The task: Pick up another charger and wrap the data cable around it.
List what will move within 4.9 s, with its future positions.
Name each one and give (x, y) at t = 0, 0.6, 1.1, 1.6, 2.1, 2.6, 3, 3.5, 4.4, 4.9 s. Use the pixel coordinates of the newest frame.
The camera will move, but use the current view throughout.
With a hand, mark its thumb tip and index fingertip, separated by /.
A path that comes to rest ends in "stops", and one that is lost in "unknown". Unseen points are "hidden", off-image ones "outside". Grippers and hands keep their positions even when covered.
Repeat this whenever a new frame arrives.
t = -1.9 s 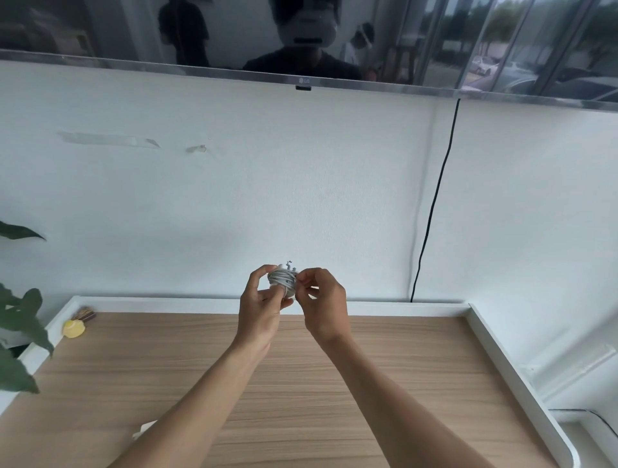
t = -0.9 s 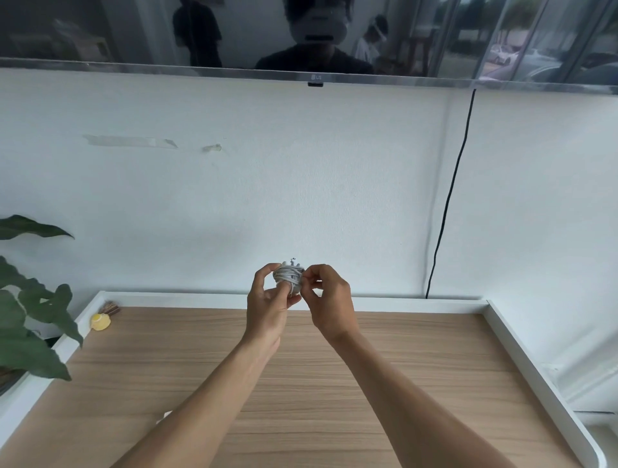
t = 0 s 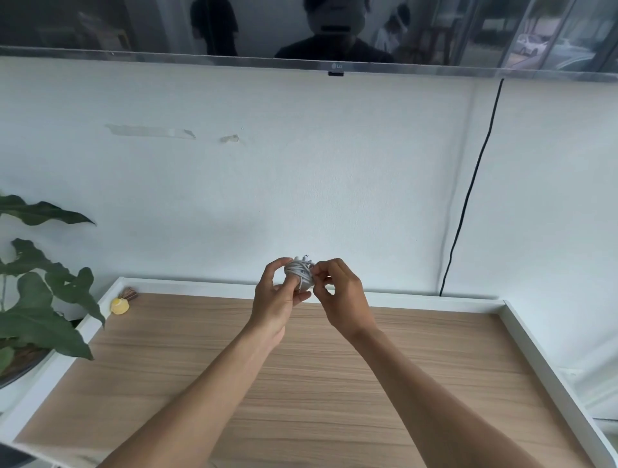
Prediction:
small white charger wrapped in cable: (299, 273) (295, 277) (296, 279) (290, 295) (294, 327) (312, 383) (281, 414) (226, 433) (236, 425) (239, 427)
left hand: (297, 277)/(296, 261) (293, 278)/(293, 263) (292, 283)/(292, 266) (283, 300)/(286, 285) (288, 334)/(292, 314) (307, 388)/(314, 370) (273, 444)/(278, 405) (219, 463)/(220, 418) (230, 442)/(230, 413) (222, 445)/(213, 442)
right hand: (317, 279)/(313, 274) (311, 284)/(304, 272) (316, 279)/(313, 281) (293, 313)/(297, 289) (302, 339)/(302, 319) (328, 390)/(321, 368) (290, 437)/(290, 393) (244, 449)/(234, 413) (245, 439)/(241, 409) outside

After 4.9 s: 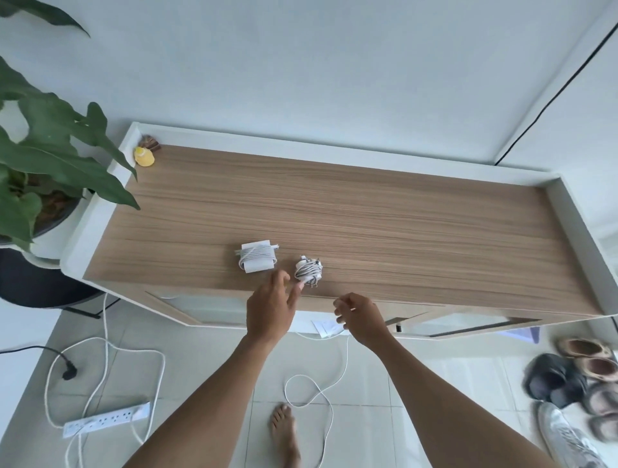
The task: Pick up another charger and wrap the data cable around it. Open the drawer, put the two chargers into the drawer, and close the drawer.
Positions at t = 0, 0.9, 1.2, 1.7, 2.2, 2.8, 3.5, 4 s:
white drawer with wooden front: (328, 305) (346, 312) (346, 313) (353, 316) (351, 327) (354, 345) (354, 354) (354, 354)
left hand: (299, 283)/(287, 281) (274, 305)/(297, 306) (272, 304)/(293, 304) (265, 319)/(270, 320) (327, 370)/(334, 352) (340, 406)/(334, 401) (286, 288)/(286, 268) (261, 279)/(251, 239)
right hand: (338, 305)/(335, 309) (359, 314)/(351, 295) (353, 320)/(352, 296) (373, 338)/(368, 322) (383, 367)/(370, 363) (385, 411)/(371, 406) (353, 302)/(353, 277) (304, 287)/(304, 249)

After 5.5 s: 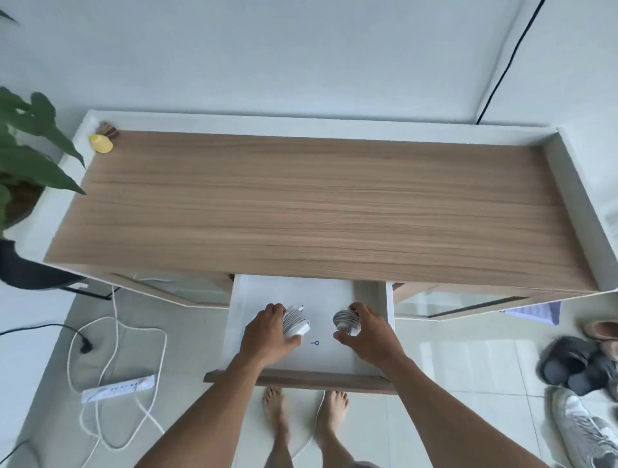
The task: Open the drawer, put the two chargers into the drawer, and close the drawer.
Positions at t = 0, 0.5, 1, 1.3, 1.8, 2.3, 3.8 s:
small white charger wrapped in cable: (347, 321) (335, 307) (336, 305) (336, 307) (336, 307) (336, 307) hidden
large rectangular white charger wrapped in cable: (295, 323) (294, 309) (296, 308) (295, 310) (295, 310) (295, 310) hidden
white drawer with wooden front: (311, 333) (311, 333) (311, 333) (311, 333) (311, 333) (312, 329) (315, 287)
left hand: (300, 334)/(284, 315) (300, 325)/(287, 301) (311, 322)/(287, 294) (302, 323)/(282, 304) (277, 328)/(277, 337) (212, 363)/(239, 374) (276, 260)/(261, 275)
right hand: (335, 332)/(348, 309) (326, 318)/(336, 294) (325, 327)/(340, 290) (335, 327)/(349, 297) (334, 317)/(329, 321) (368, 377)/(331, 383) (337, 268)/(338, 277)

